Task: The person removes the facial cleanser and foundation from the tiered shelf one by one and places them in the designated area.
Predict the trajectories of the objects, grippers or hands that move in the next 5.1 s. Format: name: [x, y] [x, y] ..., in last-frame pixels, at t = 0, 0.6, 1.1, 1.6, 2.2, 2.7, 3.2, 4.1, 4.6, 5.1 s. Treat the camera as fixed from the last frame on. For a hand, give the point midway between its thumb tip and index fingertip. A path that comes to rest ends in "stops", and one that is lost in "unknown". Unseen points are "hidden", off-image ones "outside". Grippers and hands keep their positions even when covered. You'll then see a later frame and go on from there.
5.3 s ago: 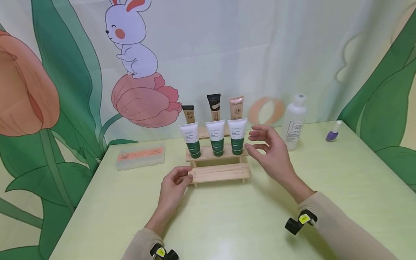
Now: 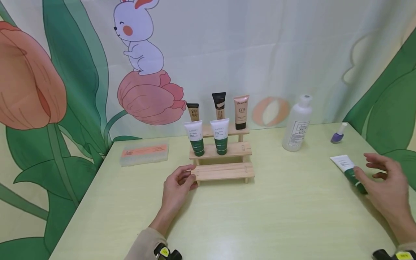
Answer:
white and green cleanser tube: [220, 136] [220, 136] [220, 136] [220, 136] [221, 137] [234, 130] [282, 129] [326, 151] [319, 170] [317, 172]
right hand: [348, 158] [308, 140] [254, 131] [227, 133] [220, 135] [232, 130] [276, 128] [317, 147] [307, 164] [305, 166]

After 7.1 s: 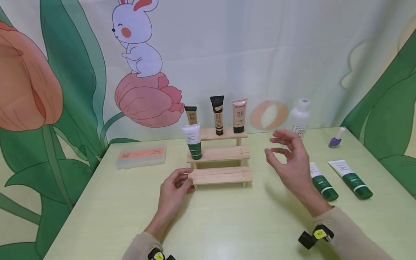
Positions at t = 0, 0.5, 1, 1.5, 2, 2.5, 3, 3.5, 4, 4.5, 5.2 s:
white and green cleanser tube: [194, 142] [194, 142] [194, 142] [198, 143] [234, 139] [276, 133] [297, 136] [289, 164] [283, 172] [282, 176] [283, 177]
right hand: [265, 140] [215, 141] [196, 140] [198, 141] [232, 138] [271, 131] [289, 134] [282, 158] [277, 165] [276, 165] [286, 161]

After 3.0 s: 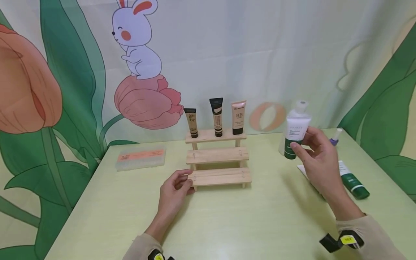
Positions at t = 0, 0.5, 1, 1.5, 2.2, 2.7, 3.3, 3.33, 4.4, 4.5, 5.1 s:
white and green cleanser tube: [295, 137] [287, 164] [282, 172] [280, 177] stops
pink BB cream tube: [238, 118] [238, 118] [238, 118] [238, 118] [238, 118] [238, 118] [238, 118] [238, 118] [251, 115] [256, 115] [299, 121]
right hand: [288, 135] [281, 159] [275, 166] [275, 166] [284, 162] [282, 151] [247, 119] [246, 118] [249, 114] [254, 114] [294, 118]

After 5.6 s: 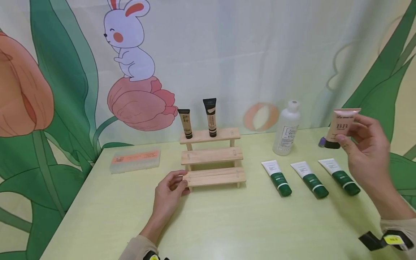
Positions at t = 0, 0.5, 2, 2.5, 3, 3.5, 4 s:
pink BB cream tube: [340, 129] [372, 164] [372, 231] [370, 222] stops
right hand: [333, 126] [362, 156] [358, 208] unknown

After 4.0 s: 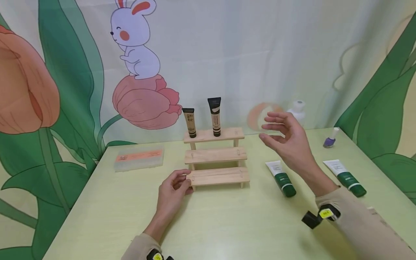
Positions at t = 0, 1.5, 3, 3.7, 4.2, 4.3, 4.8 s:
black and beige foundation tube: [216, 117] [218, 116] [303, 112] [344, 134] [349, 171] [349, 176] [350, 207]
right hand: [260, 126] [216, 115] [294, 111] [332, 132] [334, 165] [334, 168] [333, 191]

